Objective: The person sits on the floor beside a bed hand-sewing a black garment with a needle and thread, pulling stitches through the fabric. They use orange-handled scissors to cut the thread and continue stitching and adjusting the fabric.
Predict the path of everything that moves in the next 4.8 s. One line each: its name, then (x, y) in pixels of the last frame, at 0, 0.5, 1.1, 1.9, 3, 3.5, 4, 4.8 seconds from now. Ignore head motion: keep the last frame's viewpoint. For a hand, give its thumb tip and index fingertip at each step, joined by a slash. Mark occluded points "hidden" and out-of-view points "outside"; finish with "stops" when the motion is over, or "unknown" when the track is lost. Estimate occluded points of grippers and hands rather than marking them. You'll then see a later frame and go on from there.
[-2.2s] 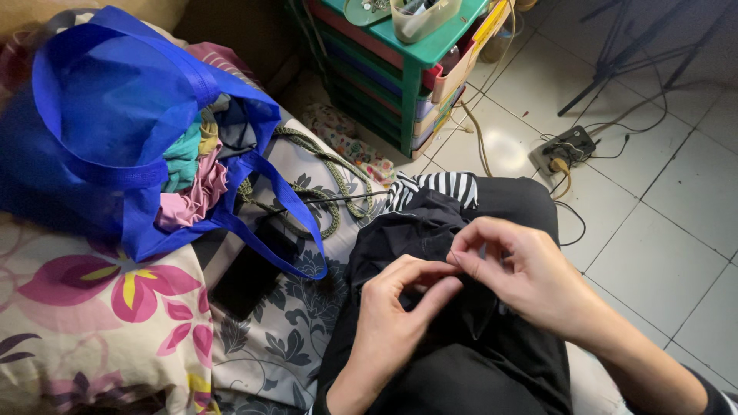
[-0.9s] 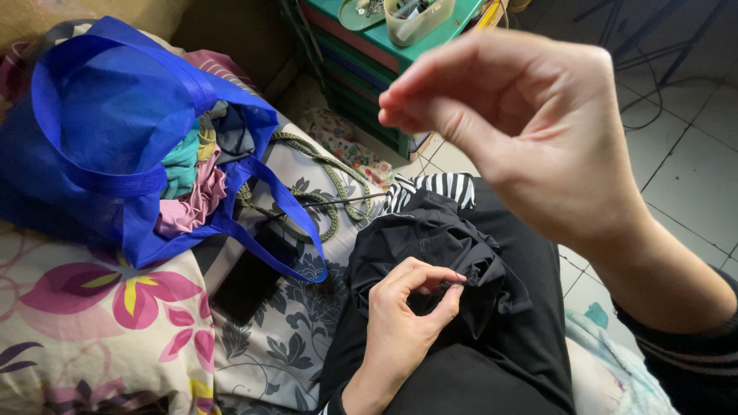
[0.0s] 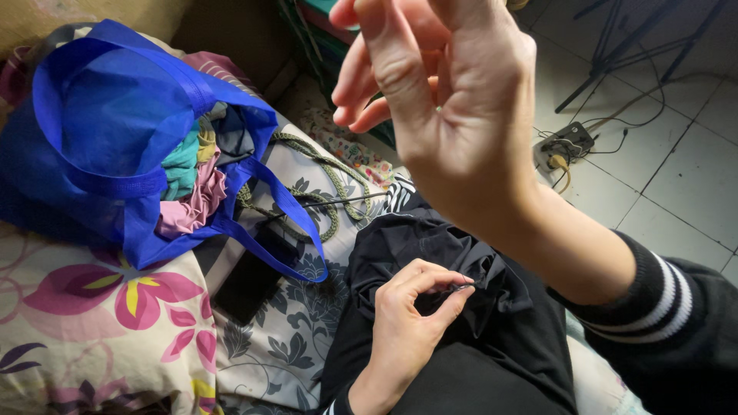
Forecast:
black garment: (444, 256) (442, 261) (442, 262) (438, 250) (440, 252) (443, 250) (448, 259) (456, 269)
sewing needle with thread: hidden hidden hidden hidden (473, 257) (443, 246) (417, 243) (442, 230)
left hand: (468, 291)/(466, 279) (476, 300)/(472, 288) (474, 306)/(475, 294) (452, 271)/(449, 260) (450, 259)/(448, 252) (444, 253)/(442, 247) (422, 245)/(419, 242) (440, 238)/(437, 233)
right hand: (397, 45)/(374, 1) (357, 9)/outside (331, 8)/outside (493, 235)/(483, 234) (495, 258)/(478, 251) (502, 242)/(493, 232) (497, 250)/(498, 242) (442, 350)/(440, 347)

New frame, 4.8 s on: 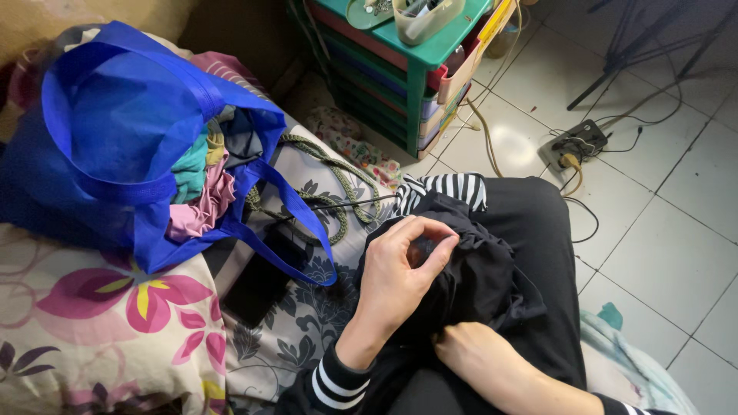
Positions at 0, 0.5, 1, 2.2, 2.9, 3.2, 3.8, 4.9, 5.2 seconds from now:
orange-handled scissors: hidden hidden (536, 290) (505, 285) (519, 272) (514, 292) (489, 279) stops
sewing needle with thread: (454, 235) (476, 219) (471, 213) (483, 231) (478, 220) (469, 210) (477, 221) stops
left hand: (452, 243)/(448, 238) (472, 226)/(469, 220) (467, 218)/(466, 212) (478, 235)/(478, 224) (473, 225)/(473, 216) (464, 216)/(465, 204) (467, 225)/(472, 212) stops
right hand: (451, 353)/(449, 350) (462, 358)/(452, 345) (528, 324)/(537, 273) (495, 311)/(505, 263) (511, 309)/(530, 265) (514, 328)/(525, 284) (488, 316)/(491, 268) (492, 315)/(496, 271) (492, 316)/(496, 277)

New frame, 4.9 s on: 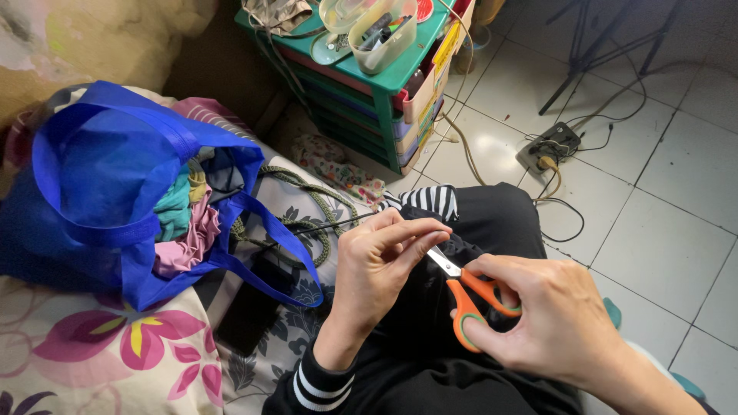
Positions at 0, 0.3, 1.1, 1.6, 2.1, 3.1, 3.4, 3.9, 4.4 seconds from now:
black garment: (429, 288) (430, 288) (414, 284) (402, 290) (412, 268) (412, 268) (412, 268) (432, 269) (435, 275)
orange-handled scissors: (462, 284) (463, 284) (434, 292) (420, 284) (443, 266) (384, 27) stops
sewing needle with thread: (449, 232) (447, 230) (418, 203) (422, 206) hidden hidden hidden hidden hidden
left hand: (439, 236)/(443, 222) (437, 234)/(441, 220) (418, 206)/(412, 195) (420, 211)/(414, 197) (401, 179)/(397, 170) (355, 108)/(341, 105) (368, 160)/(360, 153) (410, 271)/(406, 249) (397, 294)/(402, 279)
right hand: (470, 318)/(470, 275) (471, 319)/(472, 281) (444, 326)/(447, 284) (430, 314)/(437, 279) (448, 293)/(454, 260) (392, 40)/(387, 13) (389, 33)/(385, 16) (467, 276)/(457, 257) (474, 271)/(470, 261)

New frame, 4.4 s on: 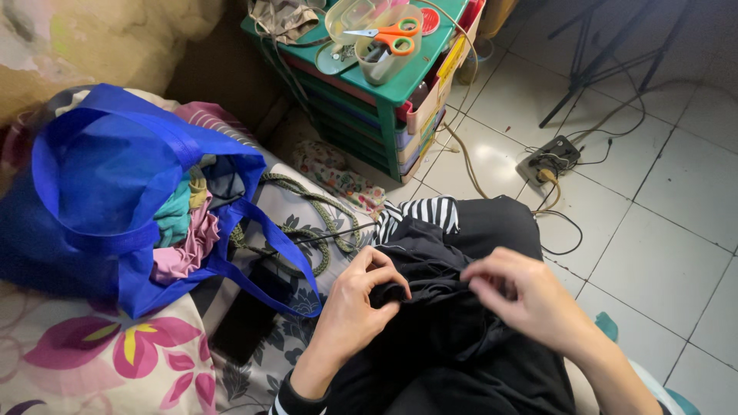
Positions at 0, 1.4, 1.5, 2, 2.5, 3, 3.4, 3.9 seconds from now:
black garment: (436, 290) (448, 305) (448, 305) (448, 305) (446, 305) (462, 250) (451, 169) (557, 186)
sewing needle with thread: hidden (455, 244) (493, 245) (502, 256) (479, 250) (492, 209) hidden hidden
left hand: (396, 306)/(402, 291) (445, 248)/(441, 243) (438, 243)/(435, 239) (427, 267)/(410, 255) (424, 276)/(412, 273) (492, 199)/(482, 204) (567, 189)/(550, 194) (600, 162)/(573, 175)
right hand: (474, 284)/(470, 274) (485, 255)/(472, 250) (494, 254)/(480, 249) (500, 267)/(472, 238) (488, 255)/(457, 239) (514, 212)/(495, 204) (546, 187)/(529, 185) (621, 134)/(608, 126)

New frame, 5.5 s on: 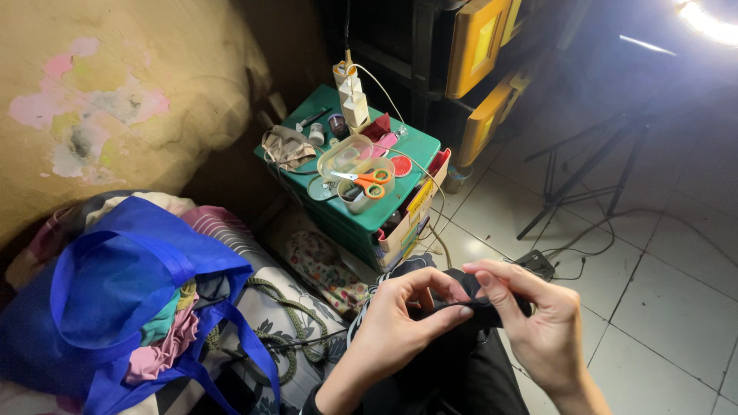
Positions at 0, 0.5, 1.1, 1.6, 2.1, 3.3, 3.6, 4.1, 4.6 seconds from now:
black garment: (467, 317) (462, 329) (449, 330) (448, 341) (464, 323) (452, 320) (460, 320) (467, 318) (451, 314)
left hand: (469, 317)/(462, 305) (474, 350)/(465, 336) (452, 358)/(446, 339) (463, 367)/(439, 341) (464, 346)/(450, 332) (450, 354)/(424, 354) (457, 358)/(444, 341) (490, 354)/(477, 330) (464, 329)/(462, 322)
right hand: (485, 276)/(474, 265) (507, 280)/(499, 265) (489, 281)/(480, 273) (510, 286)/(500, 278) (515, 270)/(508, 260) (522, 258)/(519, 248) (524, 259)/(522, 248) (527, 265)/(524, 255) (497, 275)/(490, 263)

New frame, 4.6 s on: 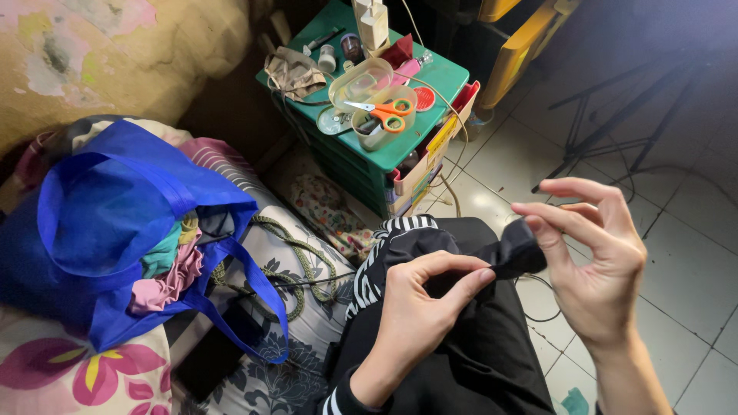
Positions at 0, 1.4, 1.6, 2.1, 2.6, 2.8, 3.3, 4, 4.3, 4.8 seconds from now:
sewing needle with thread: (507, 212) (482, 267) (481, 266) (482, 267) (483, 270) (481, 267) (479, 272) (483, 263) (486, 268) (513, 228)
left hand: (487, 275)/(485, 268) (466, 274)/(468, 263) (466, 274)/(467, 261) (470, 275)/(467, 264) (472, 278)/(476, 270) (469, 275)/(470, 267) (472, 274)/(469, 268) (481, 280)/(472, 269) (488, 290)/(484, 280) (486, 288)/(481, 272)
right hand: (532, 219)/(527, 205) (509, 285)/(503, 264) (510, 285)/(502, 265) (505, 287)/(501, 267) (497, 282)/(498, 263) (493, 276)/(499, 261) (509, 262)/(514, 250) (496, 263)/(491, 252) (499, 273)/(494, 262) (516, 226)/(500, 204)

